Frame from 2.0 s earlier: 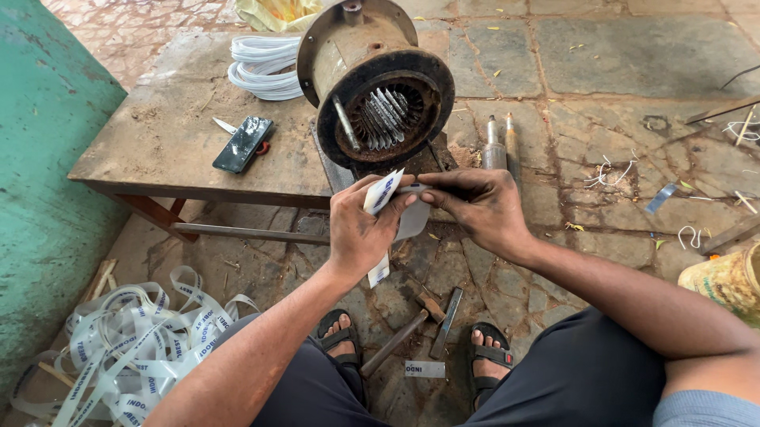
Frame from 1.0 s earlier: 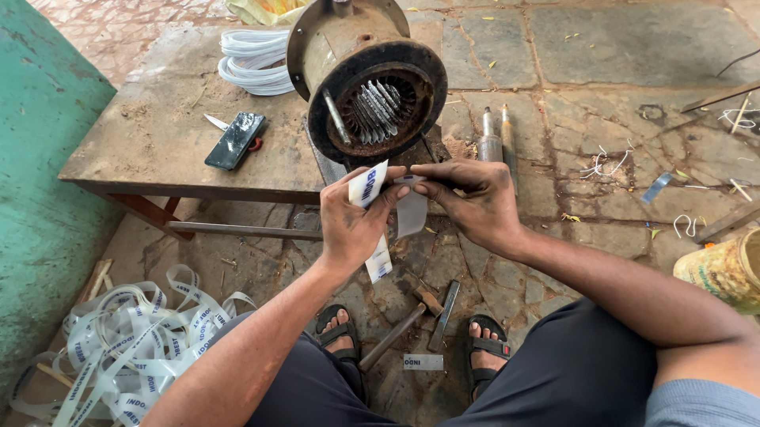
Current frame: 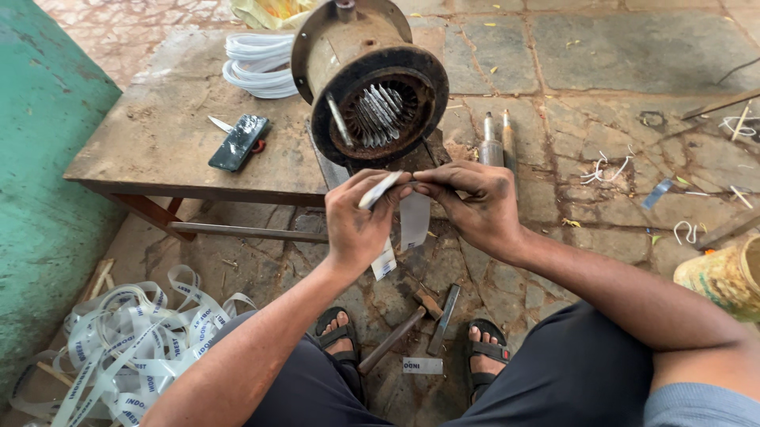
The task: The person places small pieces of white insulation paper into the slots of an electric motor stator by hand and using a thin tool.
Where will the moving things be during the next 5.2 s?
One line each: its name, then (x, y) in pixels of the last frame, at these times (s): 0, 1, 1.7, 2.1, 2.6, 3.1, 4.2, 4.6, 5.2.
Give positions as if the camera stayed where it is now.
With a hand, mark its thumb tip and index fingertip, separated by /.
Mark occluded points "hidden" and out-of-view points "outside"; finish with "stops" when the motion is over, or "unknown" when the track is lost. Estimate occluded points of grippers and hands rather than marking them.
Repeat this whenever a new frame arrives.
bundle of white printed insulation strips: (375, 218) (321, 176) (409, 217) (402, 221) (335, 196) (394, 196) (370, 236) (364, 246) (456, 326)
translucent white insulation strip: (414, 217) (450, 213) (427, 234) (419, 228) (407, 172) (420, 232) (452, 227) (412, 148) (376, 157)
left hand: (408, 185)/(408, 175) (351, 171)/(348, 173) (402, 223)/(411, 209) (401, 222)/(408, 213) (365, 158)/(364, 165) (413, 202)/(410, 196) (413, 202)/(416, 200) (400, 233)/(406, 234) (447, 334)/(449, 319)
right hand: (424, 186)/(419, 173) (478, 189)/(476, 186) (435, 218)/(424, 201) (443, 176)/(450, 174) (456, 173)/(454, 168) (428, 209)/(424, 194) (441, 223)/(436, 198) (410, 152)/(416, 140) (368, 129)/(369, 120)

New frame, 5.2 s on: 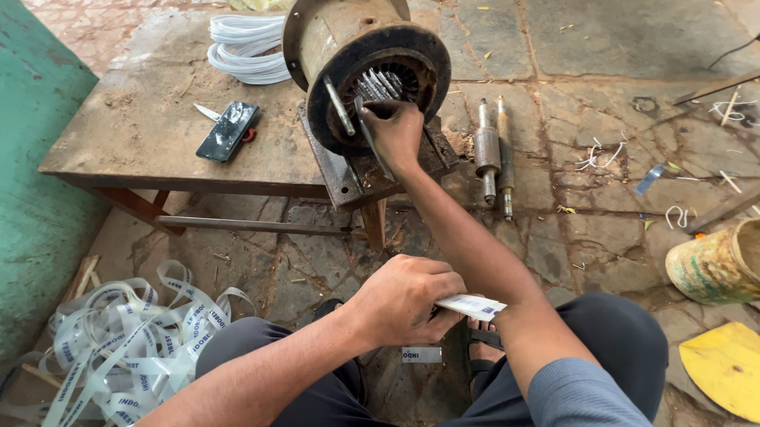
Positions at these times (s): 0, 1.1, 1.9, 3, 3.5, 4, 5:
bundle of white printed insulation strips: (463, 306) (448, 271) (431, 263) (430, 259) (359, 218) (378, 217) (367, 197)
translucent white insulation strip: (373, 142) (368, 144) (373, 127) (373, 123) hidden hidden hidden
left hand: (454, 315)/(456, 299) (446, 276)/(441, 268) (430, 271)/(431, 259) (429, 266)/(424, 256) (362, 181)/(390, 200) (406, 172)/(408, 189) (407, 173)/(402, 151)
right hand: (365, 113)/(365, 104) (362, 116)/(365, 113) (371, 135)/(371, 142) (373, 133)/(378, 131) (391, 133)/(396, 133) (417, 153)/(424, 131) (414, 169)/(413, 148)

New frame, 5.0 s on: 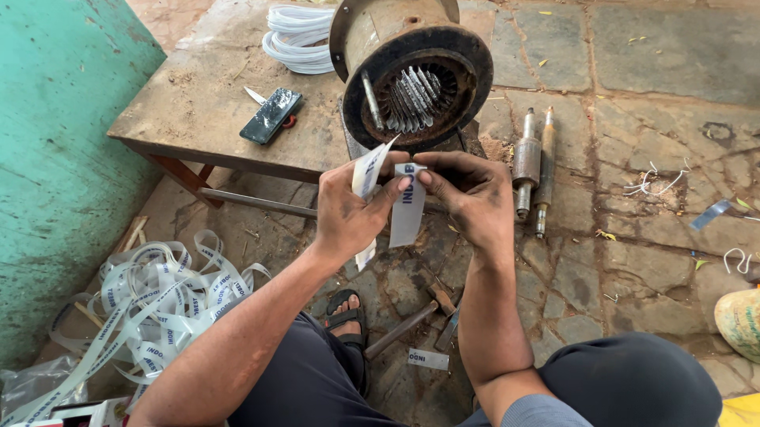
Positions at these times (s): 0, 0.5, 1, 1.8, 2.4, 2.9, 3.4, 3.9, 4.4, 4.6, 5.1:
bundle of white printed insulation strips: (366, 199) (363, 200) (362, 200) (369, 192) (371, 190) (382, 180) (382, 179) (395, 181) (408, 191) (416, 198) (311, 175)
translucent white insulation strip: (407, 206) (404, 204) (404, 205) (404, 204) (402, 201) (402, 214) (400, 228) (411, 214) (402, 219) (398, 199) (390, 152)
left hand: (409, 180)/(407, 157) (404, 178)/(401, 158) (400, 177)/(398, 158) (389, 173)/(397, 160) (389, 176)/(398, 165) (400, 188)/(388, 167) (405, 191)/(388, 169) (398, 183)/(408, 166) (392, 193)/(395, 177) (404, 194)/(400, 178) (328, 135)/(337, 137)
right hand: (419, 176)/(421, 155) (416, 174)/(417, 154) (413, 172)/(412, 154) (412, 172)/(411, 159) (412, 174)/(413, 161) (418, 182)/(409, 171) (426, 184)/(423, 179) (431, 187)/(429, 171) (405, 184)/(418, 165) (406, 181)/(421, 167) (407, 192)/(414, 166)

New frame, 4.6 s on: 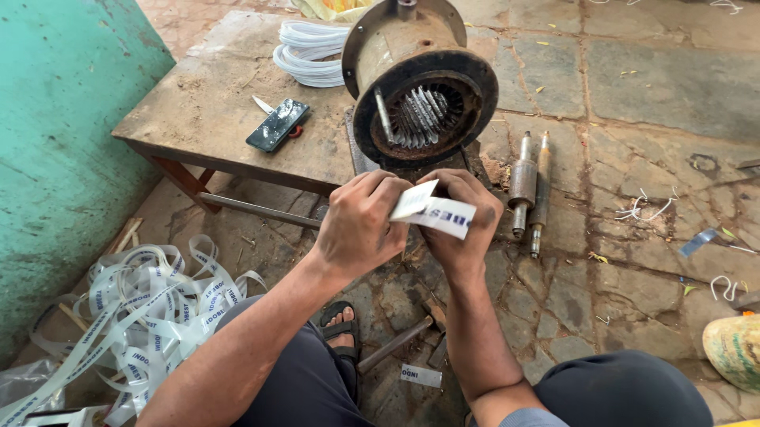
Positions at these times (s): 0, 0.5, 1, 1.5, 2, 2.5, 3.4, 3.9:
bundle of white printed insulation strips: (420, 208) (322, 180) (356, 201) (328, 189) (359, 199) (368, 201) (353, 207) (328, 193)
translucent white insulation strip: (403, 208) (397, 163) (440, 170) (402, 151) (416, 212) (415, 193) (432, 223) (407, 161)
left hand: (410, 204)/(407, 188) (342, 142)/(348, 145) (375, 163)/(380, 166) (330, 145)/(346, 151) (403, 178)/(401, 160) (407, 189)/(412, 171) (392, 170)/(394, 169) (352, 149)/(360, 159)
right hand: (412, 191)/(427, 179) (412, 202)/(418, 177) (469, 166)/(461, 151) (486, 224)/(452, 155) (438, 197)/(448, 160) (405, 206)/(425, 174) (414, 187)/(417, 172) (409, 129)/(412, 122)

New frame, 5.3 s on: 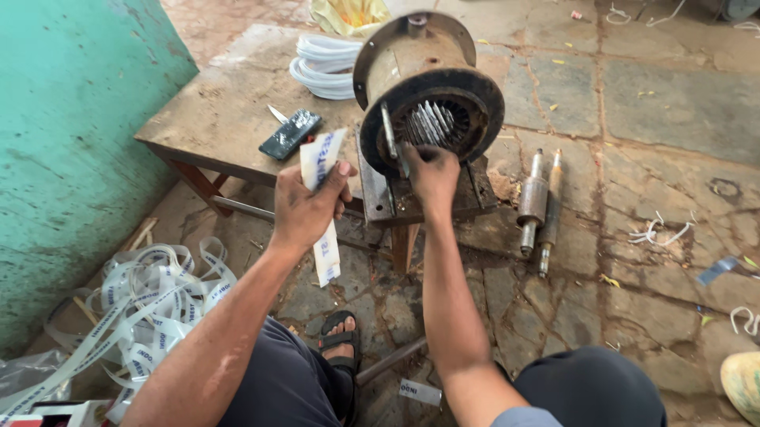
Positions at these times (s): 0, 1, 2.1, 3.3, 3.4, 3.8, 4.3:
bundle of white printed insulation strips: (323, 206) (319, 210) (271, 155) (332, 203) (333, 205) (336, 209) (375, 236)
left hand: (347, 163)/(353, 175) (345, 165)/(352, 175) (263, 107)/(285, 126) (355, 163)/(359, 192) (356, 164)/(360, 192) (361, 166)/(363, 197) (413, 193)/(415, 219)
right hand: (408, 147)/(406, 158) (408, 167)/(414, 165) (404, 162)/(412, 159) (405, 159)/(411, 158) (404, 157)/(411, 157) (403, 159)/(410, 158) (424, 182)/(429, 166)

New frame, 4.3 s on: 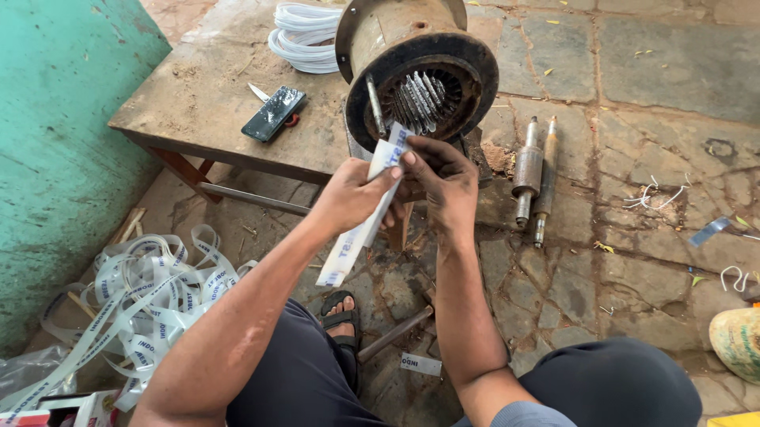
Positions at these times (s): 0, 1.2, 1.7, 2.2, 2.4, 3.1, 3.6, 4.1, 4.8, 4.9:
bundle of white printed insulation strips: (362, 213) (350, 192) (362, 198) (356, 196) (358, 200) (358, 203) stops
translucent white insulation strip: (393, 148) (389, 191) (391, 179) (396, 187) (396, 194) (398, 189) (396, 200) stops
left hand: (398, 167)/(402, 193) (386, 157)/(384, 145) (392, 157)/(391, 163) (391, 160)/(391, 145) (394, 161)/(393, 146) (399, 168)/(397, 150) stops
right hand: (409, 154)/(414, 137) (406, 165)/(414, 144) (410, 159)/(419, 133) (407, 165)/(412, 144) (406, 167)/(411, 143) stops

